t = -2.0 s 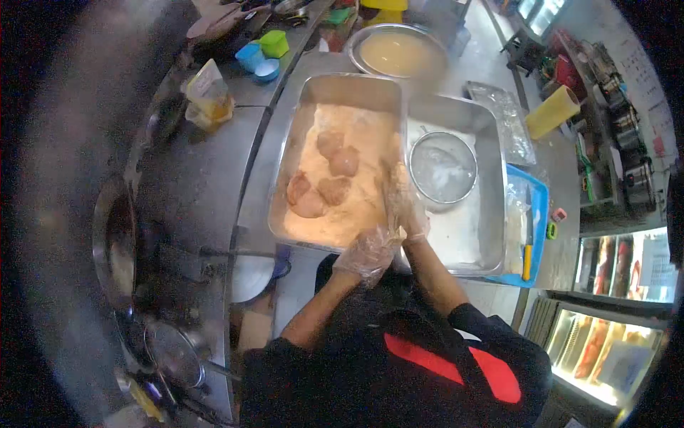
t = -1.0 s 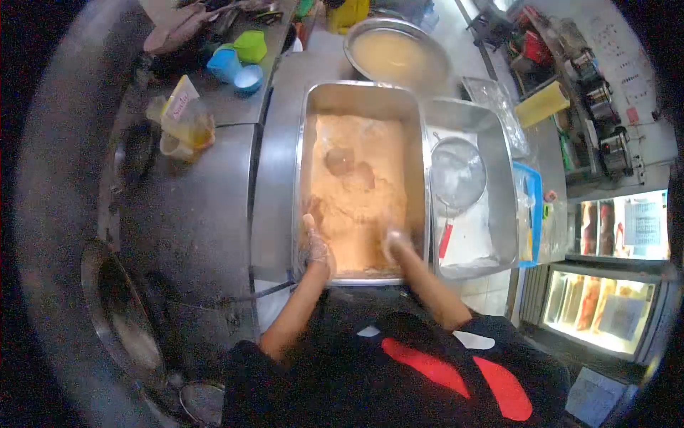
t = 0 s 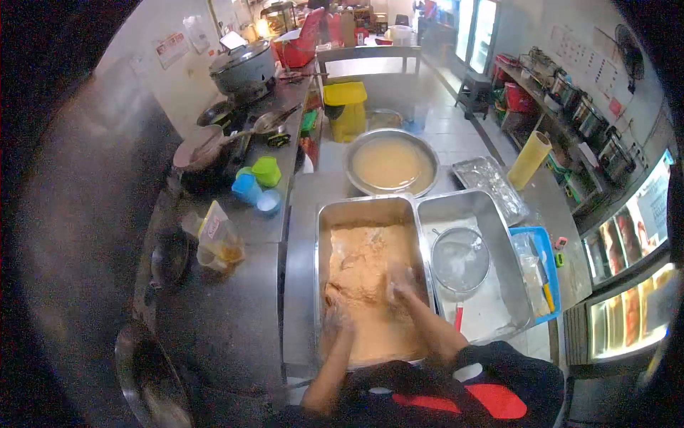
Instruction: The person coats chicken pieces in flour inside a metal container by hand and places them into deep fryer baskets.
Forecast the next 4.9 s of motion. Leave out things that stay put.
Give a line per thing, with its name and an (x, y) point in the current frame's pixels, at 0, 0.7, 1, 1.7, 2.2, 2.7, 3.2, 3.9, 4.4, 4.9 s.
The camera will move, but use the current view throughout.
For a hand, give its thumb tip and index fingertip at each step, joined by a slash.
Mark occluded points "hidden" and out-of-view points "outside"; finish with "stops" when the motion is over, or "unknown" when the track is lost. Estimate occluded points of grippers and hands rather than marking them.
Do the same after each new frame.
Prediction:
bunch of raw chicken pieces: (351, 291) (357, 298) (360, 303) (356, 290) (383, 313) (372, 322) (376, 329) (385, 324) (376, 319) (373, 311)
left hand: (338, 290)/(340, 284) (366, 325)/(361, 320) (351, 301)/(353, 305) (339, 293)/(345, 288) (333, 302)/(343, 294) (337, 299)/(345, 294) (370, 327)/(371, 323) (358, 314)/(349, 302) (364, 317)/(359, 316) (359, 307)/(350, 302)
right hand: (382, 275)/(382, 276) (392, 325)/(389, 323) (384, 304)/(387, 298) (349, 250)/(352, 250) (389, 270)/(390, 269) (387, 287)/(389, 283) (389, 309)/(394, 308) (405, 303)/(402, 301) (398, 321)/(395, 320) (393, 304)/(390, 300)

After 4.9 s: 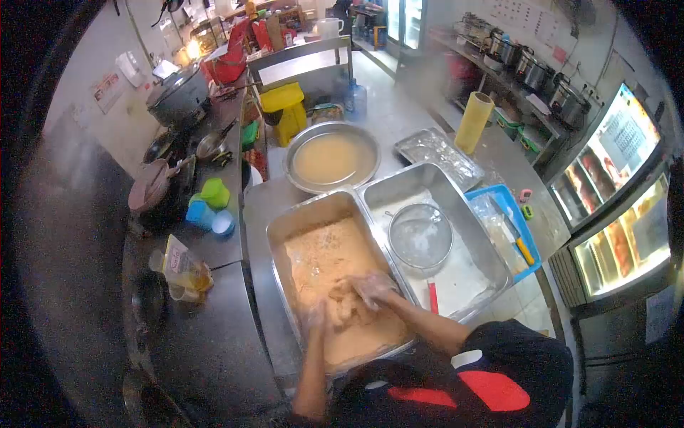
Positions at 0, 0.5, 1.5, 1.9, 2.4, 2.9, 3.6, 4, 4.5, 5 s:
bunch of raw chicken pieces: (346, 304) (359, 318) (346, 309) (347, 306) (352, 324) (344, 324) (356, 328) (356, 326) (356, 315) (351, 318)
left hand: (331, 303)/(322, 300) (346, 314)/(341, 311) (355, 312)/(354, 312) (356, 310)/(351, 310) (339, 311)/(332, 310) (335, 305)/(329, 302) (346, 310)/(346, 311) (337, 314)/(344, 317) (328, 313)/(328, 319) (345, 308)/(340, 310)
right hand: (362, 293)/(358, 290) (363, 309)/(363, 309) (345, 298)/(340, 288) (342, 287)/(341, 276) (342, 321)/(341, 311) (341, 326)/(341, 320) (358, 320)/(355, 318) (368, 318)/(364, 316) (352, 307)/(352, 301) (345, 315)/(348, 313)

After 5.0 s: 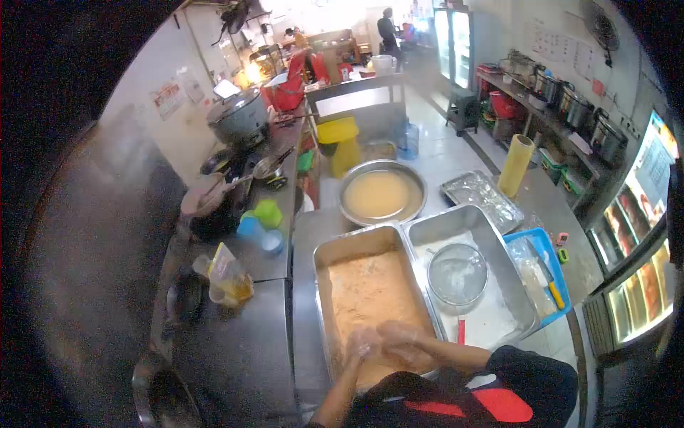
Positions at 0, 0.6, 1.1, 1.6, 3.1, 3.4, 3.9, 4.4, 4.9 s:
bunch of raw chicken pieces: (381, 345) (384, 348) (384, 351) (389, 344) (379, 345) (383, 337) (374, 329) (380, 342) (381, 349)
left hand: (376, 335)/(371, 337) (379, 339)/(379, 343) (359, 337)/(356, 337) (366, 347)/(363, 345) (371, 338)/(375, 337) (384, 345)/(382, 342) (362, 328)/(363, 329) (374, 336)/(370, 340) (376, 325)/(374, 333)
right hand: (375, 339)/(379, 338) (383, 340)/(385, 337) (402, 328)/(400, 325) (395, 332)/(394, 326) (392, 337)/(388, 330) (393, 343)/(390, 336) (371, 312)/(374, 309) (375, 356)/(377, 346) (385, 352)/(387, 346)

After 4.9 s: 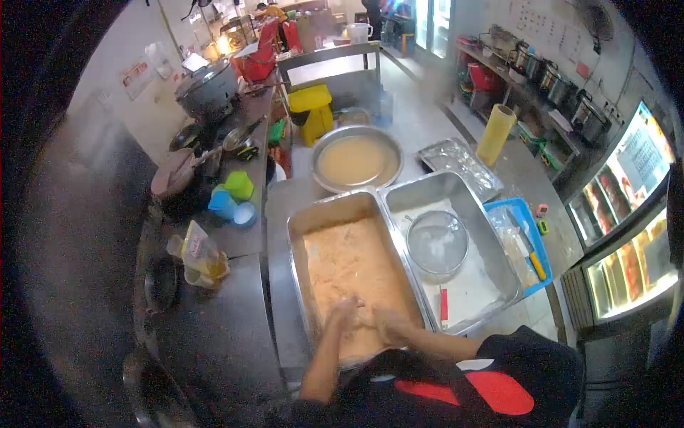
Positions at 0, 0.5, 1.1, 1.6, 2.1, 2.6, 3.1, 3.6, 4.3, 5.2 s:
bunch of raw chicken pieces: (363, 321) (359, 301) (362, 311) (358, 314) (360, 304) (344, 300) (339, 318) (324, 322) (330, 326) (333, 315)
left hand: (356, 296)/(355, 305) (337, 301)/(336, 302) (352, 311)/(346, 316) (350, 320)/(339, 323) (349, 310)/(344, 306) (335, 307)/(337, 300) (321, 313)/(329, 308) (311, 319)/(315, 316) (304, 320)/(314, 322) (306, 312)/(322, 307)
right hand: (367, 325)/(369, 318) (375, 295)/(375, 288) (373, 291)/(374, 286) (365, 291)/(367, 293) (373, 293)/(374, 286) (366, 281)/(368, 273) (351, 277)/(351, 268) (350, 317)/(351, 313) (353, 281)/(360, 273) (362, 284)/(359, 280)

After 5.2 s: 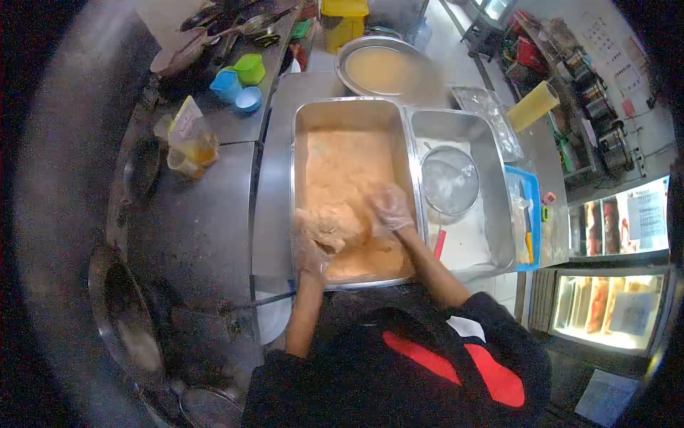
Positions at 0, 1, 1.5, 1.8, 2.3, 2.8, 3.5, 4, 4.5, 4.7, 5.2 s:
bunch of raw chicken pieces: (329, 226) (330, 227) (324, 225) (325, 224) (328, 222) (332, 219) (335, 274) (373, 426) outside outside outside
left hand: (299, 216)/(318, 215) (299, 228)/(318, 218) (294, 242)/(312, 224) (297, 251)/(313, 239) (300, 244)/(315, 234) (302, 217)/(311, 224) (366, 362)/(357, 353) outside outside outside outside
right hand: (368, 199)/(365, 193) (366, 202)/(367, 192) (374, 223)/(377, 216) (377, 222)/(380, 222) (370, 208)/(376, 208) (367, 208)/(370, 194) (368, 345)/(355, 331) outside outside outside outside

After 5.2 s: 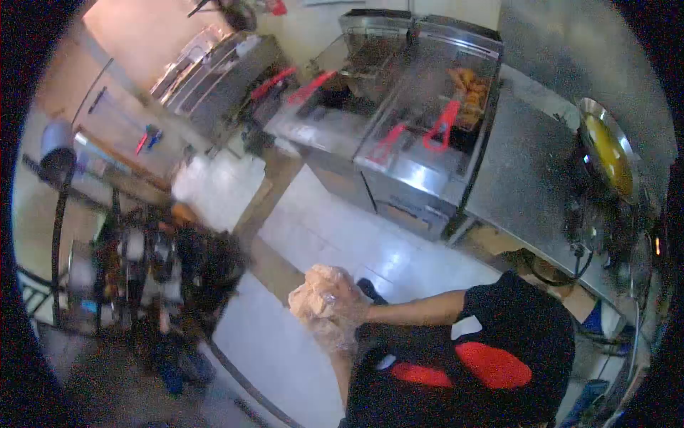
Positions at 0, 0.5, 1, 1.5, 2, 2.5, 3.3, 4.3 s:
bunch of raw chicken pieces: (320, 293) (368, 101) (383, 41) (390, 66) (384, 94) stops
single floured chicken piece: hidden hidden hidden hidden (359, 31) (329, 72) stops
red-handled wire fryer basket: (376, 66) (376, 66) (376, 66) (376, 66) (376, 66) (376, 66) (357, 63) (342, 71)
red-handled wire fryer basket: (342, 61) (342, 61) (342, 61) (342, 61) (342, 61) (342, 61) (329, 57) (318, 67)
left hand: (311, 313)/(312, 299) (338, 77)/(342, 76) (369, 31)/(370, 25) (372, 32)/(370, 41) (352, 20)/(351, 31) (291, 50)/(293, 61) (296, 79)/(300, 82) (292, 88)/(311, 89)
right hand: (320, 302)/(316, 282) (348, 93)/(361, 86) (378, 12)/(371, 21) (390, 28)/(389, 40) (366, 22)/(371, 26) (353, 56)/(349, 63) (312, 83)/(312, 88) (347, 123)/(352, 127)

